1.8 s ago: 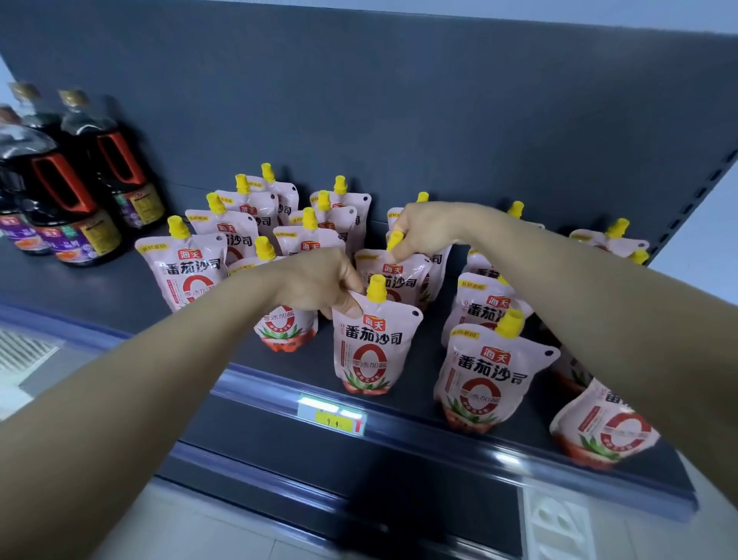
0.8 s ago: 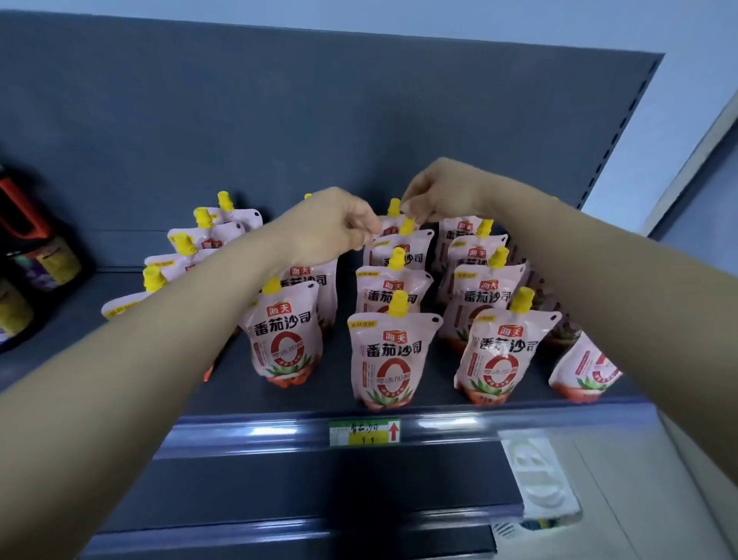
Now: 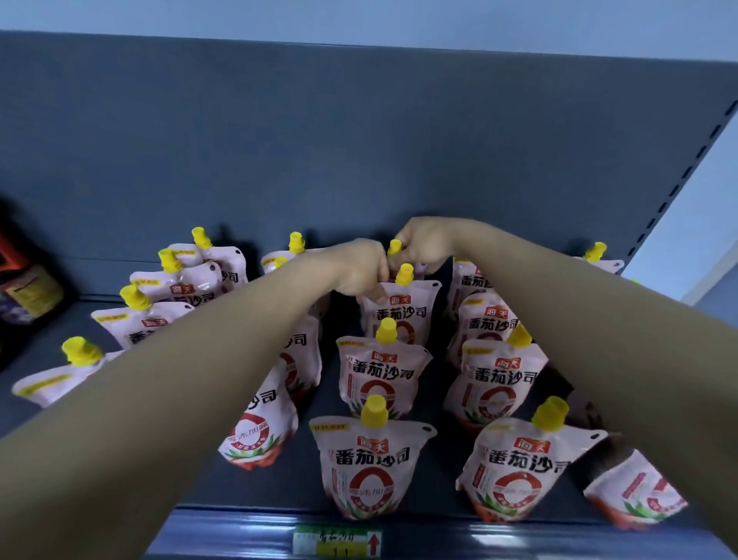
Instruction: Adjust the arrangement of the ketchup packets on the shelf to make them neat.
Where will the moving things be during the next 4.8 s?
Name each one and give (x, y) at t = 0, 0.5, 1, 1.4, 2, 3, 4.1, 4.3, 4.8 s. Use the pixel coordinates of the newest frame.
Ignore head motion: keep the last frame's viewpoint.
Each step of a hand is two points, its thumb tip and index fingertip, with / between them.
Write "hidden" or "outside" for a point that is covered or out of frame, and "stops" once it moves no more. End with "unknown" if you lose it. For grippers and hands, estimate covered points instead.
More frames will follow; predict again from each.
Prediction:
pink ketchup pouch with yellow cap: (399, 309) (381, 312) (376, 307) (378, 308) (379, 307) (375, 316) stops
pink ketchup pouch with yellow cap: (400, 266) (396, 269) (391, 264) (394, 264) (378, 263) stops
pink ketchup pouch with yellow cap: (256, 421) (256, 421) (256, 421) (256, 421) (256, 421) (232, 420) (226, 453) (221, 452) (209, 455)
pink ketchup pouch with yellow cap: (297, 356) (297, 356) (297, 356) (297, 356) (297, 356) (266, 348) (252, 356) stops
left hand: (386, 304)/(368, 300) (367, 301)/(354, 297) (364, 289)/(357, 289) (365, 293)/(355, 290) (356, 294)/(356, 292) (167, 415)/(201, 353) (204, 419)/(208, 422) (203, 417)/(205, 423) (160, 350)/(191, 345)
right hand: (387, 266)/(401, 269) (375, 252)/(388, 255) (375, 248)/(397, 246) (386, 260)/(393, 252) (410, 212)/(405, 212) (251, 327)/(259, 311) (257, 329)/(278, 328) (257, 330)/(274, 328) (289, 301)/(273, 300)

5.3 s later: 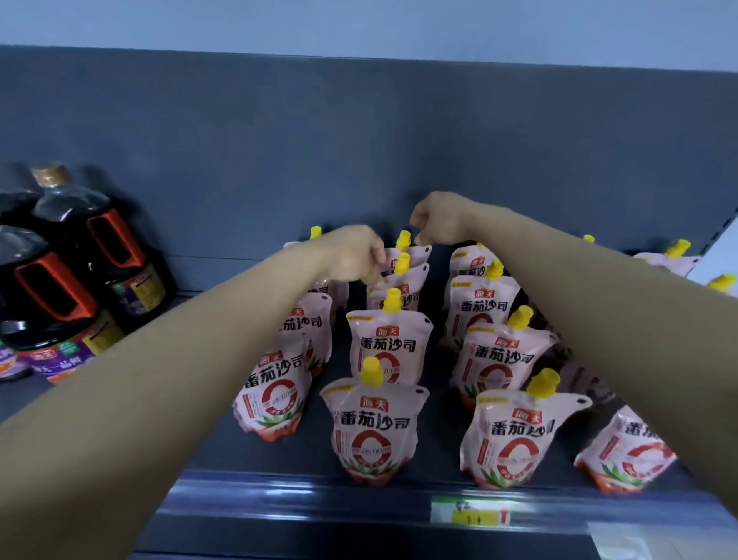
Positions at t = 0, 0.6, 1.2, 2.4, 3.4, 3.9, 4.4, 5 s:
pink ketchup pouch with yellow cap: (398, 284) (386, 293) (390, 294) (374, 298) stops
pink ketchup pouch with yellow cap: (407, 255) (400, 257) (399, 258) hidden (386, 262) stops
pink ketchup pouch with yellow cap: (274, 389) (274, 389) (274, 389) (254, 404) (242, 422) stops
pink ketchup pouch with yellow cap: (303, 327) (303, 327) (303, 327) (286, 326) (250, 337) stops
pink ketchup pouch with yellow cap: (316, 254) (316, 254) (316, 254) (316, 254) (316, 254) (316, 254) (315, 253) (296, 250)
left hand: (380, 286)/(382, 272) (368, 285)/(362, 280) (369, 291)/(361, 291) (243, 366)/(250, 368) (199, 308)/(210, 304) (264, 267)/(268, 254) (276, 276)/(276, 275) (263, 284)/(245, 285)
right hand: (418, 237)/(422, 227) (391, 249)/(396, 246) (396, 246)/(406, 238) (276, 309)/(282, 296) (278, 246)/(279, 250) (320, 229)/(331, 228) (300, 241)/(309, 239) (281, 240)/(288, 228)

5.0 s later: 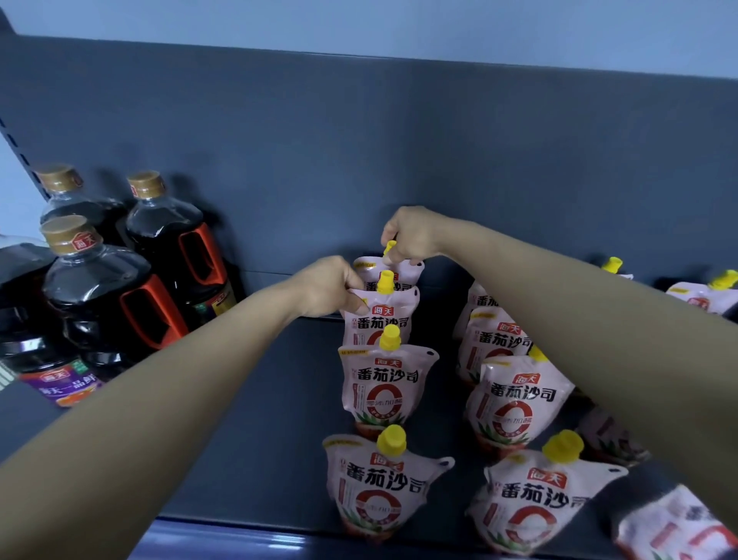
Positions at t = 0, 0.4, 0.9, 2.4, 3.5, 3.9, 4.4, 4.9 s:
pink ketchup pouch with yellow cap: (678, 529) (678, 529) (678, 529) (678, 529) (678, 529) (678, 529) (685, 505) (676, 500)
pink ketchup pouch with yellow cap: (539, 501) (539, 501) (539, 501) (539, 501) (541, 508) (553, 515) (555, 517) (561, 522)
pink ketchup pouch with yellow cap: (381, 485) (381, 485) (381, 485) (383, 471) (362, 463) stops
left hand: (365, 312)/(355, 316) (369, 312)/(365, 312) (379, 316)/(367, 317) (380, 455)/(385, 451) (538, 451)/(535, 448) (559, 466)/(554, 446) (575, 453)/(589, 435) (576, 448)/(594, 443)
right hand: (384, 263)/(385, 248) (402, 256)/(403, 238) (420, 310)/(398, 297) (393, 342)/(394, 322) (593, 370)/(571, 346) (645, 382)/(620, 358) outside/(699, 463) (732, 488)/(694, 463)

